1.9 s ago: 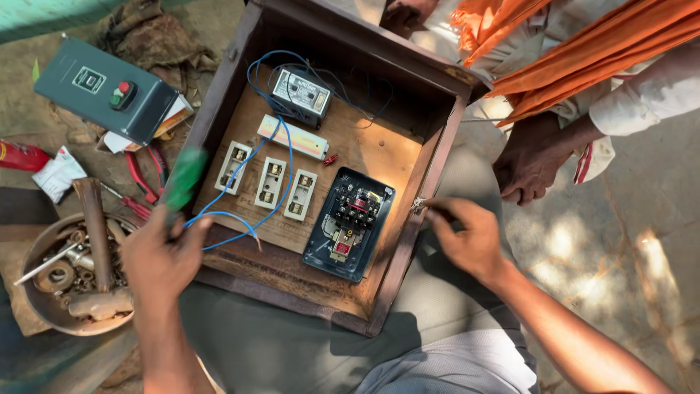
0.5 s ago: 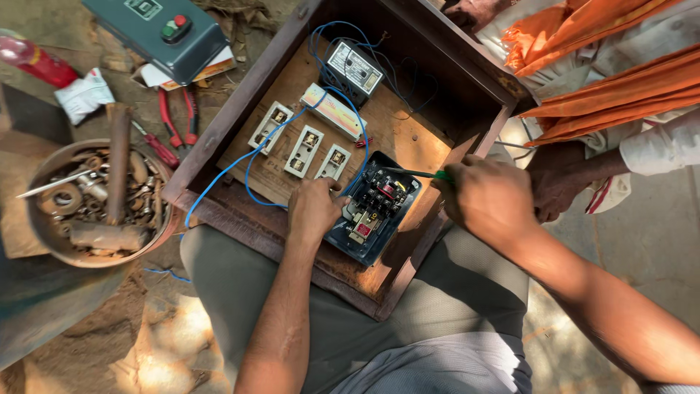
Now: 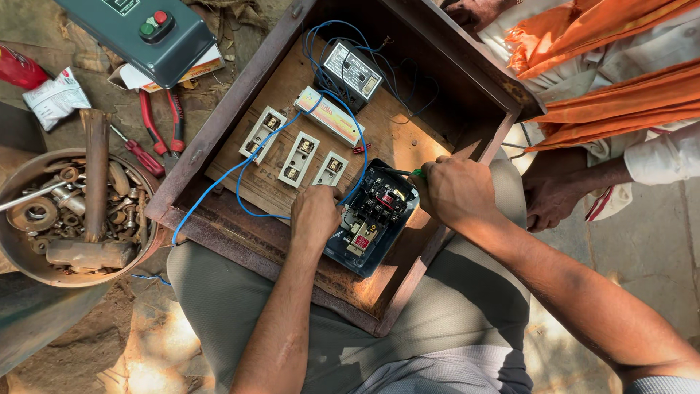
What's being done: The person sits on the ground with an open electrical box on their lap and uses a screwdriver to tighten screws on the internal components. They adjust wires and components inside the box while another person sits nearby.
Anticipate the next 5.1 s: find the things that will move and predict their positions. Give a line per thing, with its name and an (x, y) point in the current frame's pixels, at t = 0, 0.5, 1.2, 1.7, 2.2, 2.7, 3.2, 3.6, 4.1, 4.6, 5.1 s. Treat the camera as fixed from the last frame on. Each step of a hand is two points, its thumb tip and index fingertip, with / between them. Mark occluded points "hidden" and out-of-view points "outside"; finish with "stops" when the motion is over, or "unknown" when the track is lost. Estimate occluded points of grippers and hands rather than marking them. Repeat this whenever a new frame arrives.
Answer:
green-handled screwdriver: (409, 173) (405, 225) (399, 319) (401, 329) (395, 332) (398, 309) (440, 178) (419, 162) (418, 162) (409, 169) (415, 161)
left hand: (342, 210)/(339, 200) (364, 233)/(387, 223) (370, 347)/(367, 328) (383, 346)/(378, 332) (391, 337)/(390, 336) (405, 317)/(394, 298) (353, 197)/(339, 186) (338, 197)/(344, 195) (342, 201)/(345, 195) stops
right hand: (411, 179)/(437, 187) (428, 265)/(425, 265) (435, 323)/(423, 295) (440, 329)/(427, 305) (433, 338)/(413, 315) (430, 321)/(421, 297) (450, 187)/(461, 180) (424, 169)/(438, 171) (420, 172)/(438, 174) (420, 175)/(420, 159) (414, 163)/(430, 174)

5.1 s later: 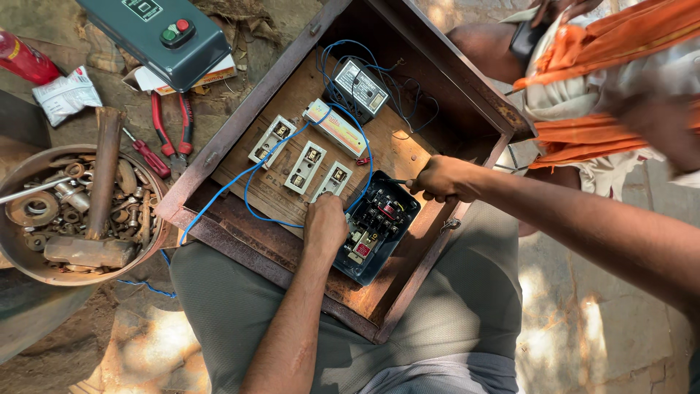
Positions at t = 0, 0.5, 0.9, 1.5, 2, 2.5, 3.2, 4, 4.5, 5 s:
green-handled screwdriver: (408, 183) (407, 186) (401, 182) (399, 184) (396, 186) (393, 185) (388, 182) (392, 183) (395, 184) (405, 242)
left hand: (340, 220)/(341, 213) (337, 218)/(342, 207) (335, 216)/(342, 206) (346, 209)/(341, 203) (307, 222)/(296, 213) (328, 209)/(314, 206) (340, 200)/(327, 199) (357, 192)/(346, 193) (349, 181)/(340, 168) (294, 234)/(298, 220)
right hand: (407, 184)/(421, 195) (408, 191)/(426, 199) (408, 197)/(421, 203) (408, 191)/(421, 190) (401, 197)/(419, 195) (399, 196)/(413, 202) (401, 184)/(405, 174) (384, 210)/(388, 208) (406, 215)/(414, 209) (410, 260)/(420, 249)

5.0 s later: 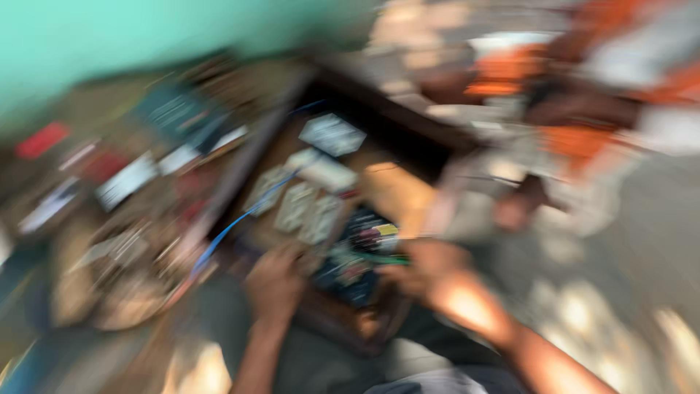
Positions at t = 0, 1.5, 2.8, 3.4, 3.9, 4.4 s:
green-handled screwdriver: (383, 259) (384, 298) (384, 300) (383, 303) hidden hidden
left hand: (291, 263)/(293, 251) (341, 253)/(333, 254) (340, 257)/(336, 252) (338, 257)/(335, 252) (340, 252)/(337, 247) (342, 252)/(339, 249)
right hand: (386, 274)/(400, 264) (394, 302)/(403, 299) (392, 300)/(405, 297) (408, 321)/(401, 299) (392, 311)/(396, 300) (405, 305)/(413, 301)

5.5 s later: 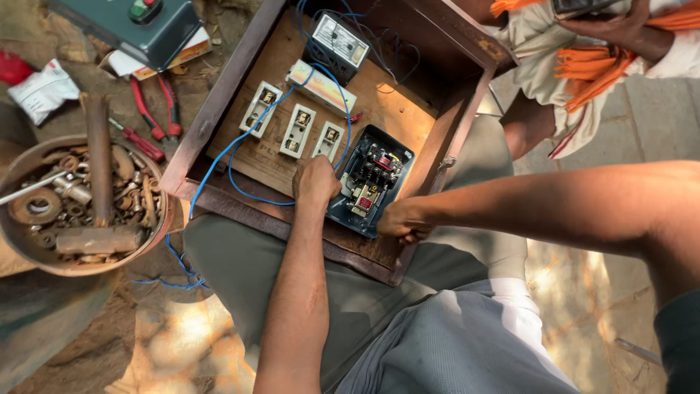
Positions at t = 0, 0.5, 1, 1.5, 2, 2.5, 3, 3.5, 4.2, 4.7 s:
green-handled screwdriver: hidden hidden hidden hidden hidden hidden hidden hidden (446, 219) (478, 114)
black motor starter base with contactor: (371, 181) (371, 181) (371, 181) (371, 181) (371, 181) (371, 181) (371, 181) (371, 181) (371, 181) (356, 185)
left hand: (331, 184)/(328, 178) (330, 185)/(327, 177) (330, 186)/(327, 178) (329, 184)/(326, 177) (329, 188)/(324, 181) (333, 189)/(325, 184) (340, 191)/(328, 189) (350, 222)/(347, 217) (384, 233)/(378, 228) (317, 177)/(318, 184)
right hand: (395, 245)/(405, 240) (404, 233)/(403, 232) (394, 230)/(395, 221) (392, 232)/(404, 227) (392, 235)/(393, 227) (398, 229)/(392, 213) (388, 232)/(394, 221) (401, 232)/(401, 222) (469, 231)/(472, 220) (463, 149)/(477, 155)

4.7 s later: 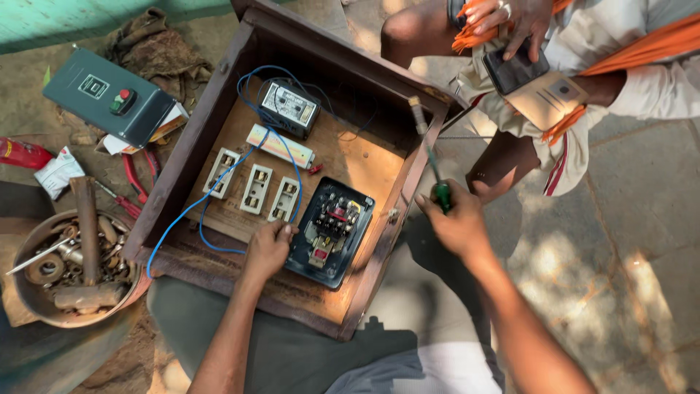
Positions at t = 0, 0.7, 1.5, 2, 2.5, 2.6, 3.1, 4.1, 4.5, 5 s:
green-handled screwdriver: (432, 162) (453, 129) (462, 123) (461, 126) (470, 126) (472, 126) (466, 123) (459, 123) stops
black motor starter base with contactor: (329, 232) (331, 235) (351, 200) (362, 184) (364, 183) (364, 182) (365, 181) (365, 174) stops
thin grey-blue wire: (323, 93) (323, 93) (323, 93) (323, 93) (323, 93) (323, 93) (323, 93) (314, 68) (207, 64) (230, 24)
left hand: (289, 227)/(293, 233) (305, 231)/(290, 239) (320, 194)/(314, 198) (334, 177)/(327, 177) (335, 175)/(329, 175) (335, 174)/(329, 175) (338, 175)/(332, 174) (326, 79)/(339, 89) (113, 16)/(138, 39) (308, 175)/(293, 181)
right hand: (419, 199)/(436, 203) (419, 153)/(431, 164) (424, 153)/(435, 162) (424, 153)/(434, 162) (430, 152)/(438, 161) (430, 152)/(439, 160) (426, 153)/(436, 161) stops

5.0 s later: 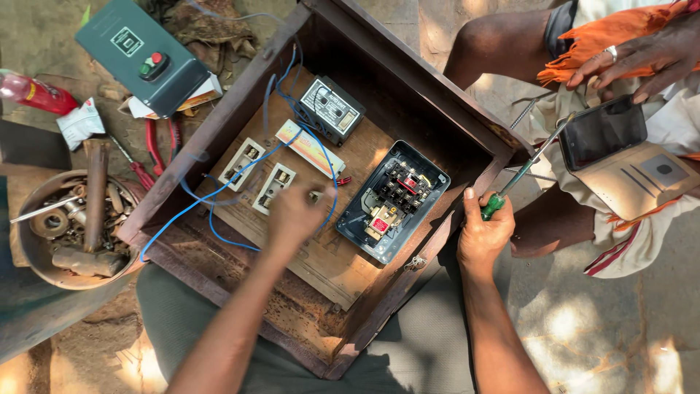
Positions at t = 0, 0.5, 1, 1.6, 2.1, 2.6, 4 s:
left hand: (333, 187)/(317, 186) (319, 214)/(314, 214) (345, 195)/(340, 196) (336, 198)/(335, 196) (359, 184)/(344, 187) (368, 183)/(358, 187) (364, 176)/(356, 183)

